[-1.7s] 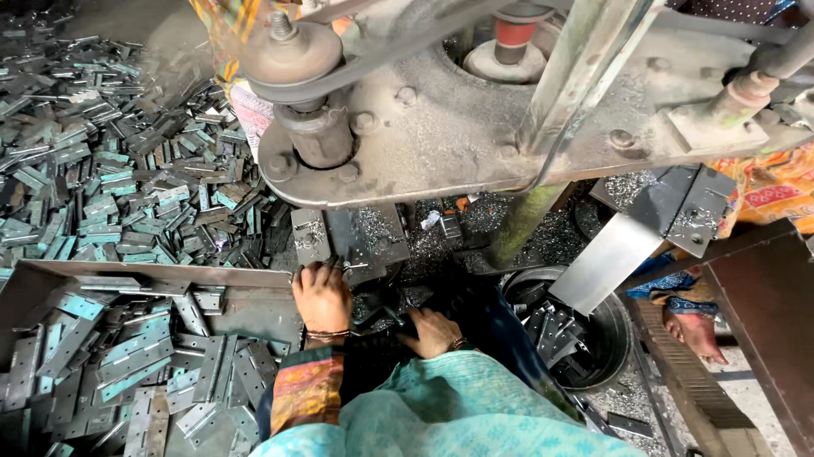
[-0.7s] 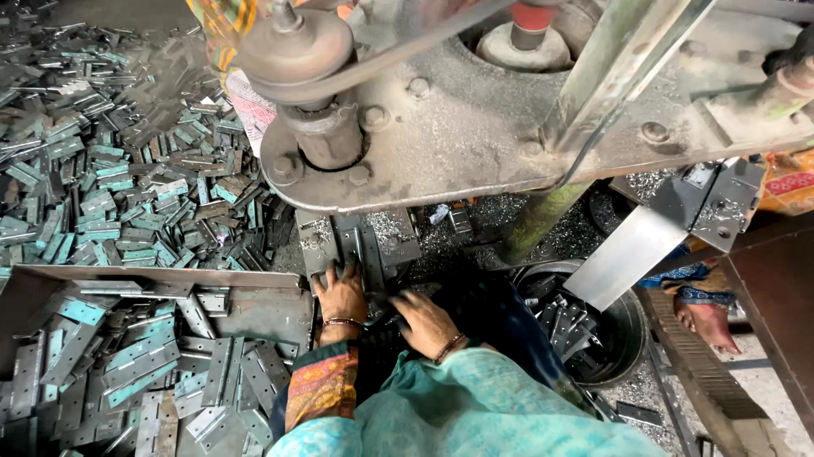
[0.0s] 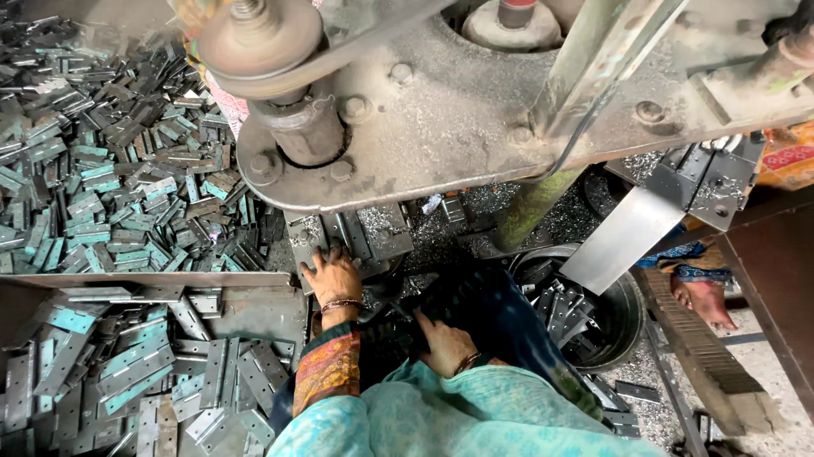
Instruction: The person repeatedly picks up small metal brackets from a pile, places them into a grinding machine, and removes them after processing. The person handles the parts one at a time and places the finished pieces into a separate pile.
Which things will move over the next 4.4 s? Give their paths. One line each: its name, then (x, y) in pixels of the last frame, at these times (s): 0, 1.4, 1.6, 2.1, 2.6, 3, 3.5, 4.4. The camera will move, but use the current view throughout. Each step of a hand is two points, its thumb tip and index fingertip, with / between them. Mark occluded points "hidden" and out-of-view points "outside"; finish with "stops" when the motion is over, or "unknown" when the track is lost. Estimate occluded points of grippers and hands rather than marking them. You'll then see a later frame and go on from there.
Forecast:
dark steel hinge: (261, 371) (261, 371) (261, 371) (261, 371) (261, 371) (242, 363) (260, 365) (344, 244)
left hand: (349, 263)/(345, 254) (348, 259)/(345, 248) (351, 265)/(346, 246) (350, 242)/(337, 228) (247, 355)/(229, 346) (271, 375)/(245, 372) (263, 361)/(233, 358) (337, 299)/(350, 276)
right hand: (423, 358)/(423, 314) (420, 358)/(420, 321) (421, 359)/(419, 315) (425, 364)/(424, 321) (414, 350)/(412, 308) (412, 351)/(409, 308) (410, 355)/(407, 312) (416, 356)/(416, 312)

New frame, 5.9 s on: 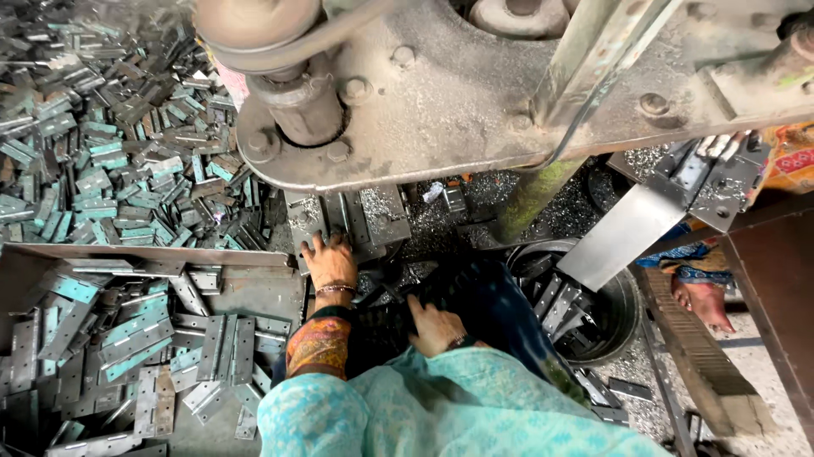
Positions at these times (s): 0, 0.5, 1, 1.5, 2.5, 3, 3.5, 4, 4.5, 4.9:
dark steel hinge: (345, 222) (346, 216) (340, 216) (342, 225) (343, 223) (339, 231) (339, 233) (349, 236) (368, 265) (360, 254)
bent metal lever with black grip: (406, 307) (413, 312) (413, 317) (408, 325) (410, 326) (414, 335) (408, 322) (412, 314) (402, 303) (403, 307)
left hand: (346, 249)/(344, 249) (353, 260)/(351, 250) (354, 242)/(347, 243) (346, 238)/(345, 238) (352, 250)/(348, 235) (344, 240)/(336, 224) (358, 260)/(345, 251) (359, 272)/(354, 266) (332, 269)/(325, 259) (327, 264)/(307, 238)
right hand: (414, 340)/(415, 298) (422, 343)/(421, 299) (419, 346)/(419, 304) (418, 355)/(415, 309) (421, 354)/(418, 307) (421, 361)/(420, 319) (415, 351)/(414, 306) (421, 343)/(419, 299) (402, 286)/(411, 254) (396, 279)/(392, 264)

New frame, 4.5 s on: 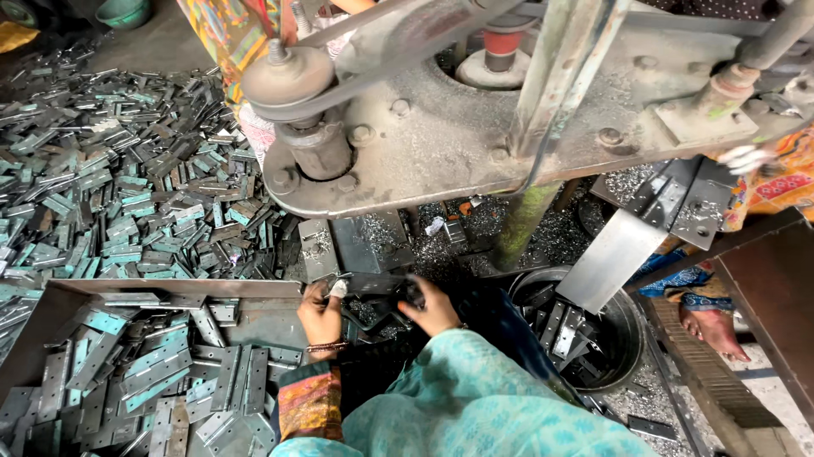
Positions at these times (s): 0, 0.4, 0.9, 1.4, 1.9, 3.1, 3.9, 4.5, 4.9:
dark steel hinge: (370, 284) (364, 277) (357, 258) (355, 260) (349, 252) (344, 245) (319, 279) hidden hidden
bent metal lever with black grip: (402, 322) (403, 327) (405, 332) (414, 344) (415, 343) (411, 340) (409, 363) (403, 344) (402, 344)
left hand: (338, 291)/(331, 282) (333, 289)/(316, 264) (358, 300)/(359, 282) (363, 287)/(356, 279) (360, 279)/(352, 271) (359, 279)/(349, 270) (337, 282)/(324, 266) (252, 387)/(229, 382) (257, 384)/(226, 384)
right hand: (402, 306)/(410, 277) (397, 301)/(393, 287) (417, 360)/(416, 317) (425, 373)/(423, 331) (427, 371)/(422, 330) (423, 373)/(419, 331) (424, 377)/(405, 347) (411, 367)/(408, 325) (410, 370)/(408, 325)

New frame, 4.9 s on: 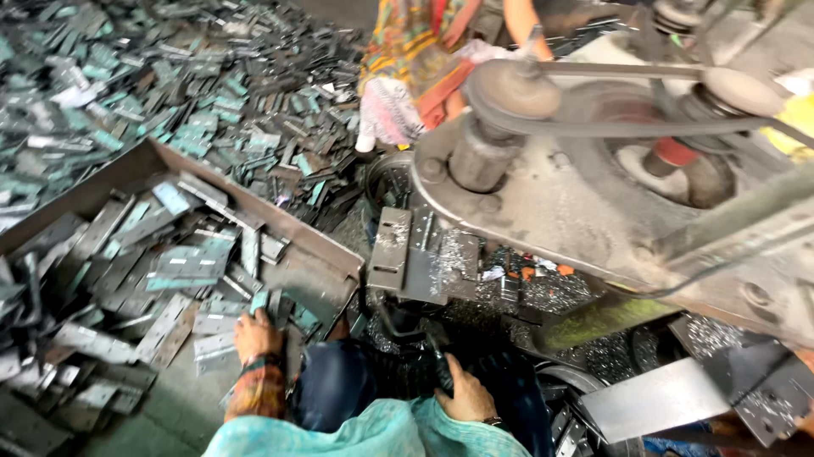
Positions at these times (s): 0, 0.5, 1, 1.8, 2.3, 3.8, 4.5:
grey steel hinge: (270, 311) (321, 262) (434, 259) (431, 257) (427, 259) (425, 260) (429, 251)
bent metal lever with black grip: (441, 366) (446, 361) (449, 365) (454, 378) (451, 367) (446, 375) (444, 379)
left hand: (284, 328)/(260, 313) (328, 274)/(323, 262) (417, 317)/(428, 290) (432, 294)/(433, 283) (426, 299)/(425, 292) (421, 288)/(417, 286) (426, 281)/(420, 280)
right hand: (436, 393)/(451, 350) (440, 385)/(456, 346) (443, 394)/(456, 350) (446, 402)/(462, 364) (448, 394)/(462, 355) (444, 412)/(457, 367) (437, 402)/(455, 365)

